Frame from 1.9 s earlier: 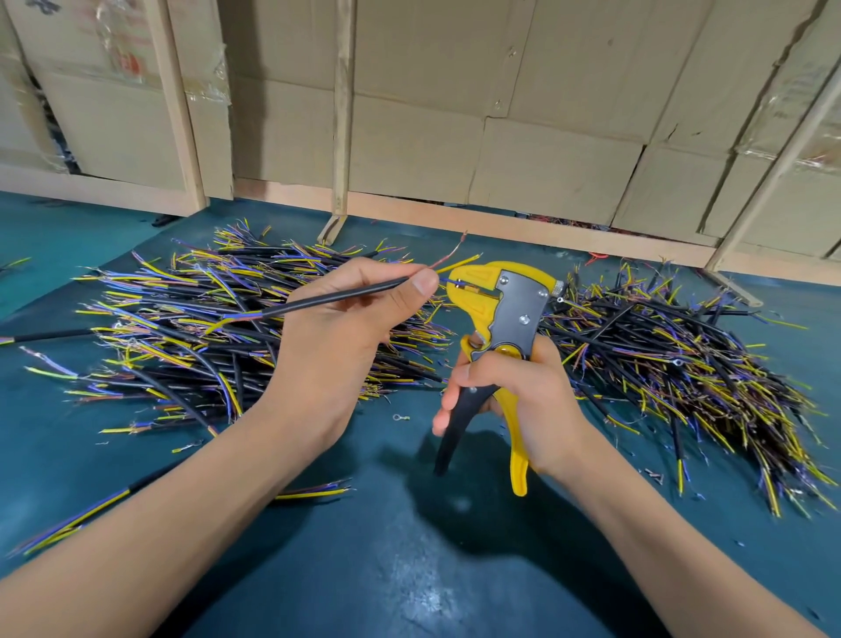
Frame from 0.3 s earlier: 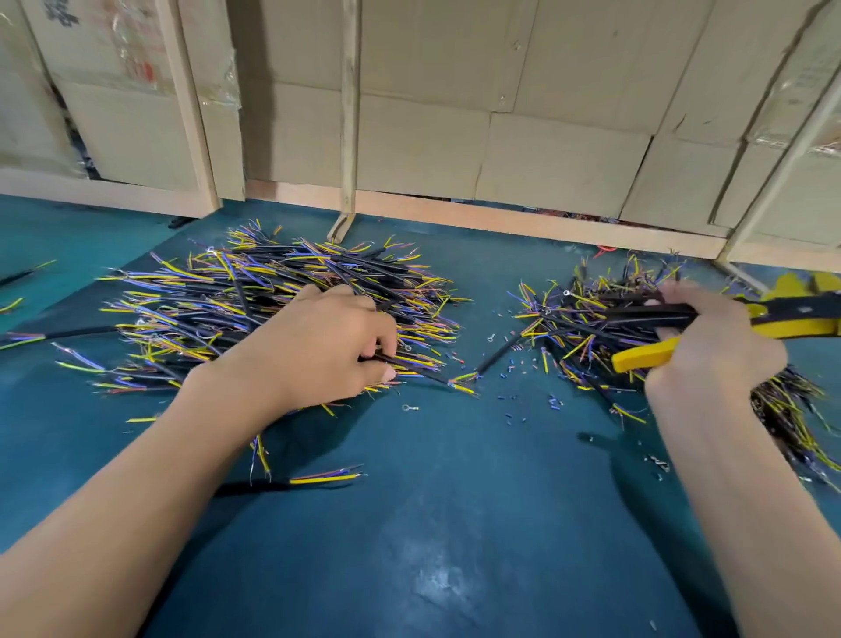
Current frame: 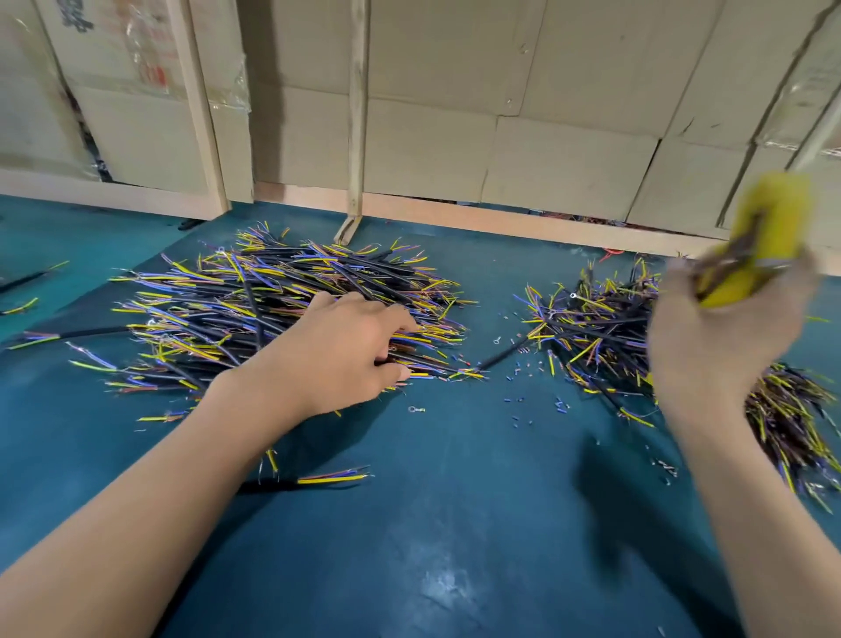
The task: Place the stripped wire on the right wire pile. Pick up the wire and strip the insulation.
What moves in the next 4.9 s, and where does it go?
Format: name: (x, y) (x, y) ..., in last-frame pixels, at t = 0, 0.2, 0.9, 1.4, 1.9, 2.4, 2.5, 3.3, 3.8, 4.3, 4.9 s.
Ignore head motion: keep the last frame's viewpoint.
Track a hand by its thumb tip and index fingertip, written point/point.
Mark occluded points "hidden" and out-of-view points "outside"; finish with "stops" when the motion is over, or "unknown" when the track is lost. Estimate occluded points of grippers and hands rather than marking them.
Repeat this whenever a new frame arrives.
yellow and black wire stripper: (749, 250) (411, 404) (561, 317) (603, 299) (501, 342) (534, 327) (537, 326) (526, 334) (525, 335) (587, 312) (568, 318)
black wire with colored ends: hidden hidden (421, 360) (448, 302) (432, 255) (429, 265) (438, 268) (468, 296) (494, 327) (464, 326) (426, 332)
left hand: (413, 366)/(417, 335) (416, 362)/(409, 343) (420, 326)/(410, 339) (448, 326)/(452, 344) (434, 299)/(453, 280) (439, 326)/(453, 282) (444, 337)/(459, 291) (457, 359)/(483, 313) (460, 371)/(490, 321) (430, 353)/(455, 324) (455, 331)/(471, 318)
right hand: (695, 247)/(741, 215) (389, 435)/(399, 396) (492, 333)/(525, 331) (543, 279)/(556, 306) (433, 359)/(462, 354) (469, 327)/(497, 327) (470, 328)/(501, 324) (458, 344)/(483, 334) (467, 352)/(470, 340) (507, 319)/(533, 309) (499, 306)/(507, 299)

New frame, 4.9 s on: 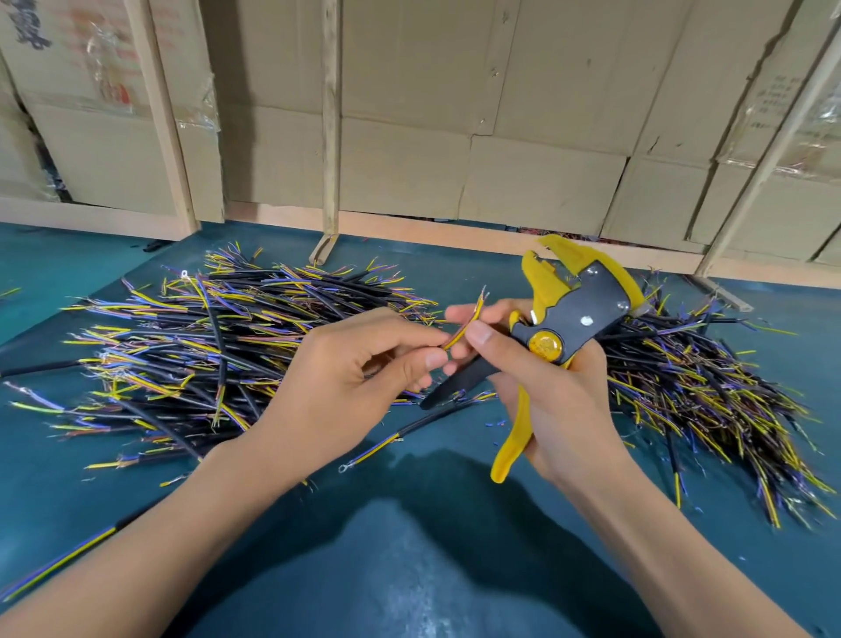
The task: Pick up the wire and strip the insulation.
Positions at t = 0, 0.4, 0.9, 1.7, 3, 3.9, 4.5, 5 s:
yellow and black wire stripper: (545, 345) (559, 334) (533, 350) (426, 369) (462, 368) (458, 373) (457, 371) (470, 355)
black wire with colored ends: (401, 362) (404, 348) (381, 336) (328, 295) (340, 308) (338, 315) (336, 311) (344, 309)
left hand: (431, 359)/(447, 346) (446, 346)/(449, 342) (406, 311)/(413, 330) (352, 256)/(360, 274) (370, 276)/(382, 286) (371, 285)/(382, 295) (363, 286)/(375, 299) (373, 295)/(384, 309)
right hand: (476, 333)/(483, 326) (483, 326)/(502, 312) (454, 358)/(469, 343) (406, 379)/(394, 387) (405, 406)/(406, 416) (400, 413)/(414, 432) (406, 420)/(417, 436) (421, 393)/(408, 403)

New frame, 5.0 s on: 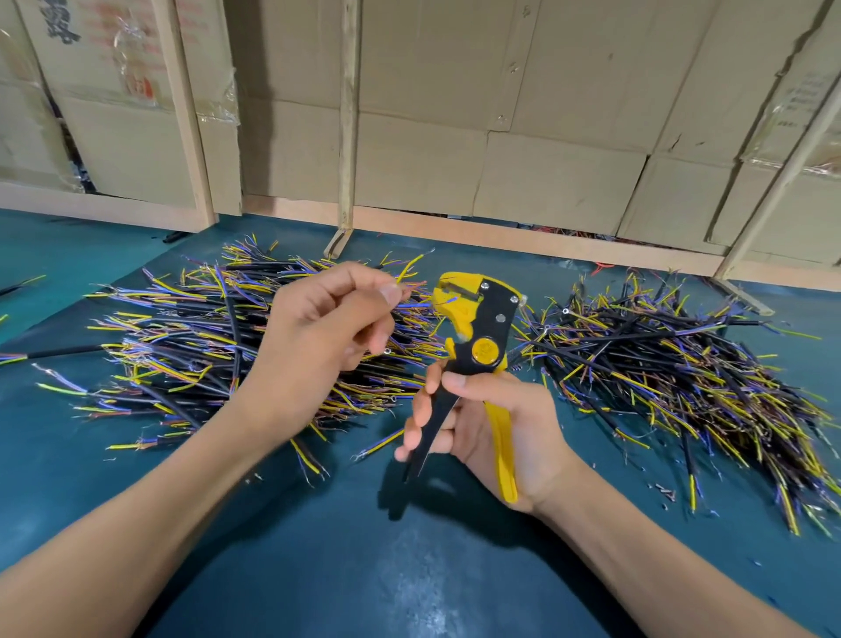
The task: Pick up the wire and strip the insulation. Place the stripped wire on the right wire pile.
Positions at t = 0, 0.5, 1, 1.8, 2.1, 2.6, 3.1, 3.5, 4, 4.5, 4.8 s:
yellow and black wire stripper: (485, 350) (467, 369) (464, 371) (468, 354) (607, 306) (731, 335) (617, 294) (562, 318) (553, 324) (538, 329) (502, 336)
black wire with colored ends: (361, 300) (353, 283) (354, 281) (393, 312) (544, 254) hidden hidden hidden hidden hidden hidden
black wire with colored ends: (401, 433) (401, 433) (401, 433) (401, 433) (401, 433) (438, 416) (474, 340) (426, 293) hidden hidden hidden
black wire with colored ends: hidden hidden hidden hidden hidden hidden hidden hidden (347, 343) (397, 308) (407, 340)
left hand: (390, 287)/(401, 301) (381, 295)/(360, 278) (380, 295)/(354, 269) (381, 276)/(404, 264) (407, 330)/(399, 329) (431, 406)/(407, 407) (435, 344)/(426, 372) (381, 296)/(375, 297) (373, 350)/(354, 331) (416, 310)/(421, 307) (378, 261)/(387, 266)
right hand: (435, 386)/(422, 396) (415, 414)/(408, 418) (414, 425)/(417, 427) (406, 397)/(406, 387) (522, 310)/(531, 309) (669, 311)/(667, 312) (535, 309)/(541, 304) (492, 338)/(498, 333) (492, 341)/(493, 341) (477, 348)/(473, 345) (434, 393)/(434, 367)

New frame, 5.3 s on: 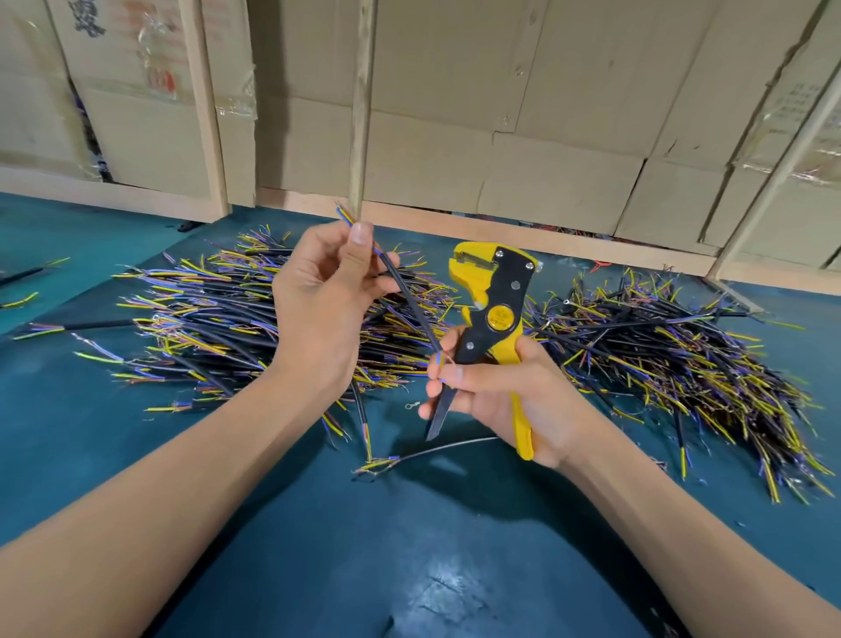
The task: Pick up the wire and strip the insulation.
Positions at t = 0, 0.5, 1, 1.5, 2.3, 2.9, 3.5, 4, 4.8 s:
yellow and black wire stripper: (499, 318) (538, 303) (593, 294) (592, 292) (501, 323) (514, 315) (530, 311) (537, 302) (529, 307)
black wire with colored ends: (405, 292) (433, 241) hidden hidden hidden hidden hidden hidden hidden
black wire with colored ends: (440, 447) (440, 447) (440, 447) (454, 331) (429, 284) (435, 283) (393, 290) (415, 286) (377, 269)
left hand: (361, 232)/(370, 237) (455, 255)/(456, 266) (485, 391)/(452, 378) (460, 301)/(473, 309) (438, 285)/(430, 281) (450, 316)/(461, 309) (451, 329)/(463, 327) (458, 355)/(477, 336) (445, 288)/(444, 292)
right hand: (438, 378)/(436, 353) (466, 337)/(469, 319) (537, 305)/(537, 305) (528, 302)/(531, 303) (437, 372)/(443, 355) (450, 360)/(453, 343) (465, 346)/(472, 324) (471, 344)/(473, 316) (473, 332)/(468, 326)

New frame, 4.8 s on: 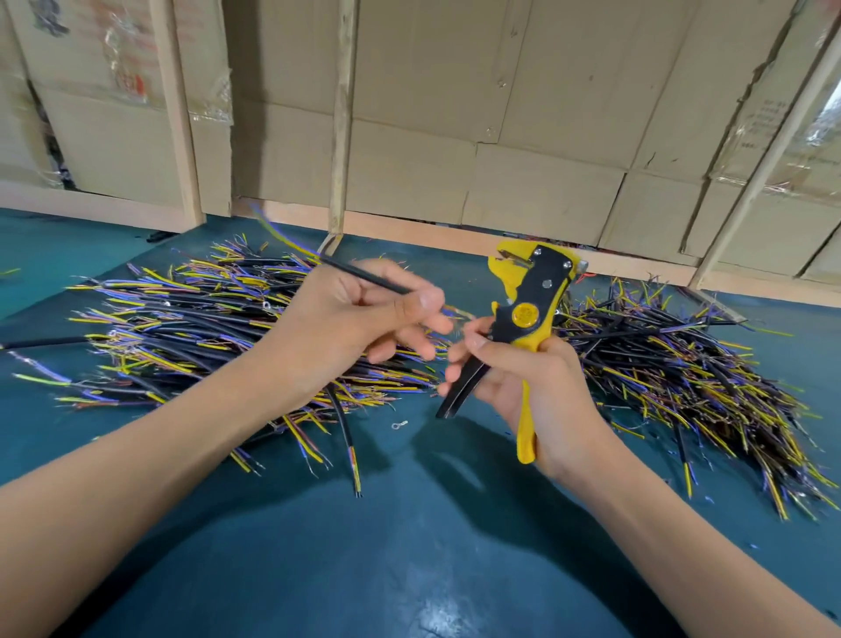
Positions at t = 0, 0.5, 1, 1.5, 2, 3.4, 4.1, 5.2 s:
yellow and black wire stripper: (524, 316) (497, 340) (501, 338) (495, 342) (493, 344) (498, 342) (496, 344) (479, 352)
black wire with colored ends: (361, 274) (339, 261) (323, 255) (331, 241) (342, 243) (323, 251) (341, 201) (396, 176)
left hand: (435, 296)/(434, 301) (405, 261)/(413, 245) (410, 263)/(401, 245) (409, 256)/(395, 214) (423, 264)/(403, 223) (419, 253)/(429, 256) (427, 259)/(435, 267) (425, 249)/(432, 276)
right hand: (466, 344)/(460, 338) (436, 371)/(426, 375) (441, 366)/(426, 369) (437, 373)/(421, 376) (434, 375)/(416, 377) (442, 368)/(430, 370) (439, 372)/(424, 371) (431, 387)/(424, 390)

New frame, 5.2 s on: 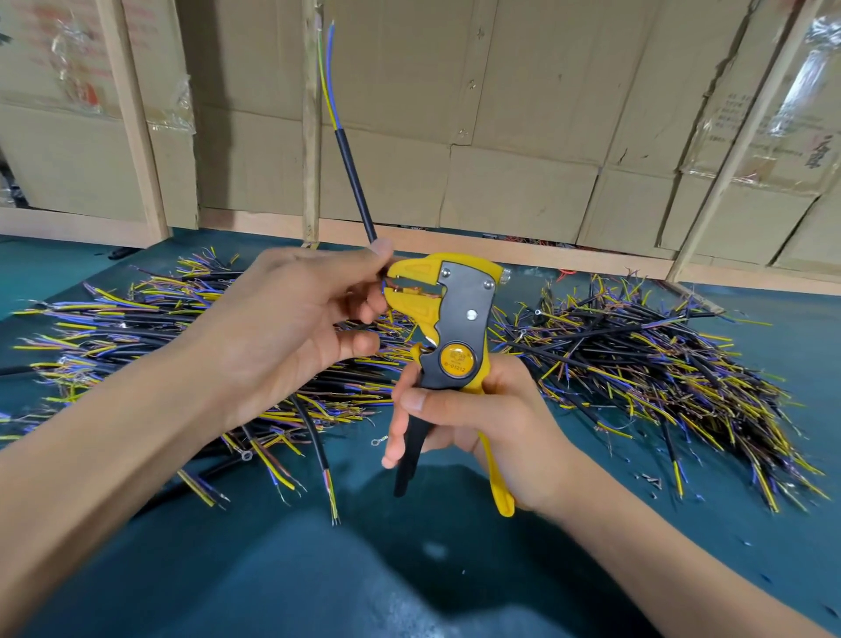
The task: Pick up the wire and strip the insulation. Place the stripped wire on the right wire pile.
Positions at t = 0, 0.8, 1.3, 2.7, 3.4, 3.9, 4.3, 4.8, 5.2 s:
yellow and black wire stripper: (456, 360) (466, 360) (470, 368) (471, 362) (517, 326) (634, 301) (711, 308) (753, 323) (696, 257)
black wire with colored ends: (353, 178) (334, 179) (326, 196) (349, 204) (373, 305) (569, 279) (658, 270) (678, 287) hidden
black wire with colored ends: hidden hidden hidden hidden hidden hidden hidden (387, 334) (392, 259)
left hand: (392, 254)/(401, 283) (348, 277)/(363, 253) (386, 283)/(393, 276) (391, 275)/(385, 289) (390, 307)/(392, 330) (377, 347)/(388, 323) (364, 362)/(363, 357) (378, 343)/(384, 339) (381, 272)/(412, 240)
right hand: (406, 400)/(400, 403) (409, 403)/(405, 411) (423, 410)/(422, 421) (419, 414)/(410, 425) (453, 325)/(445, 345) (581, 275)/(580, 283) (705, 268)/(675, 269) (692, 290)/(703, 297) (637, 242)/(644, 241)

